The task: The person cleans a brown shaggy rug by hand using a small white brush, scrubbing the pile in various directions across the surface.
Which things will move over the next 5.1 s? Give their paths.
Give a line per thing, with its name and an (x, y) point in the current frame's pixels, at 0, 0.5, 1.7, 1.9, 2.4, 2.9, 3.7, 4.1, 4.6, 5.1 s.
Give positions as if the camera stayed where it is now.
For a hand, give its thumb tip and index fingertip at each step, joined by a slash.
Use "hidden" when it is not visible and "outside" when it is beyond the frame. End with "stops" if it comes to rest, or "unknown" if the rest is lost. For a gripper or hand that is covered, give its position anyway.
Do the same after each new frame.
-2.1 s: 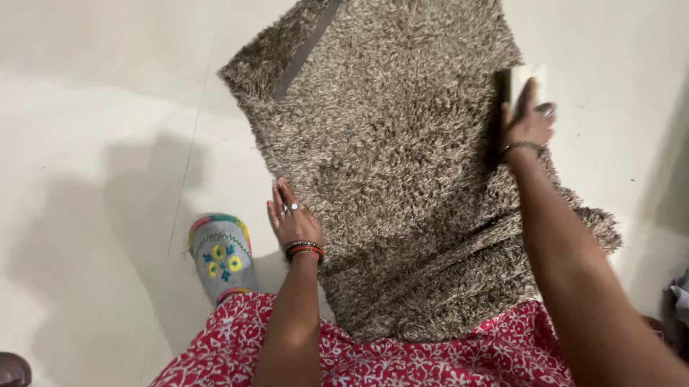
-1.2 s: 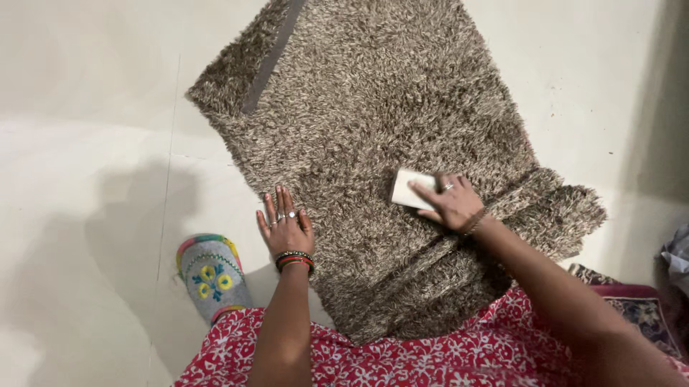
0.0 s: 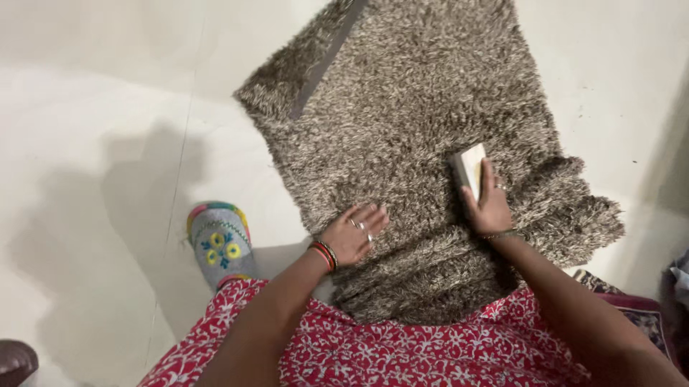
small white scrub brush: (472, 172) (348, 174) (444, 114) (371, 176) (511, 113) (547, 113) (544, 166) (547, 168) (544, 165) (337, 189)
brown shaggy rug: (422, 156) (432, 160) (432, 160) (432, 160) (432, 160) (432, 160) (444, 173) (428, 160) stops
left hand: (367, 233)/(379, 207) (304, 182)/(283, 150) (306, 186)/(285, 154) (306, 182)/(287, 152) (306, 182)/(286, 155) (310, 181)/(288, 155) (373, 203)/(387, 181) (277, 97)/(278, 63) (361, 254)/(384, 239) (355, 257)/(380, 241)
right hand: (462, 185)/(485, 158) (357, 184)/(361, 174) (426, 130)/(458, 101) (381, 192)/(386, 170) (488, 138)/(510, 109) (533, 125)/(560, 100) (522, 179)/(553, 153) (526, 180)/(558, 156) (524, 176)/(554, 152) (355, 209)/(341, 186)

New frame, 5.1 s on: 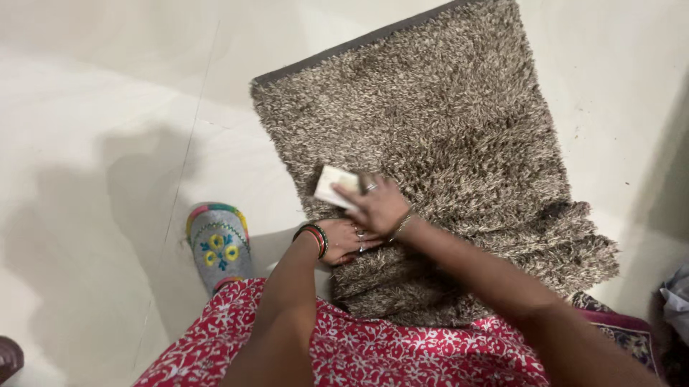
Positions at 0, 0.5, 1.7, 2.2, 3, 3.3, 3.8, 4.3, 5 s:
small white scrub brush: (341, 188) (423, 155) (545, 113) (361, 147) (364, 31) (320, 191) (342, 85) (410, 195) (508, 74)
brown shaggy rug: (428, 169) (428, 169) (428, 169) (428, 169) (428, 169) (428, 169) (428, 169) (432, 194) (440, 189)
left hand: (354, 255)/(379, 241) (356, 255)/(385, 239) (353, 258)/(382, 240) (352, 257)/(382, 239) (362, 255)/(387, 236) (362, 253)/(388, 234) (361, 250)/(386, 233) (350, 283)/(373, 272) (308, 153)/(287, 126)
right hand: (358, 209)/(346, 186) (418, 173)/(437, 148) (529, 125)/(550, 104) (374, 157)/(383, 136) (358, 58)/(356, 17) (339, 183)/(310, 172) (350, 112)/(351, 77) (408, 215)/(416, 181) (481, 98)/(496, 71)

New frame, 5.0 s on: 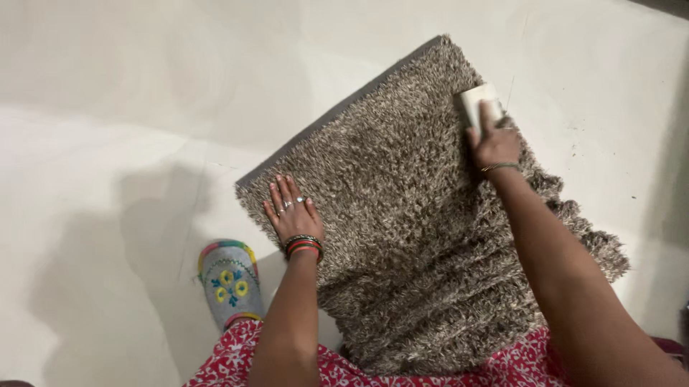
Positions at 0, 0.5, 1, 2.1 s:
small white scrub brush: (482, 109) (405, 123) (310, 177) (488, 60)
right hand: (461, 132)/(472, 107) (402, 147)/(414, 135) (333, 185)/(317, 162) (465, 74)/(493, 55)

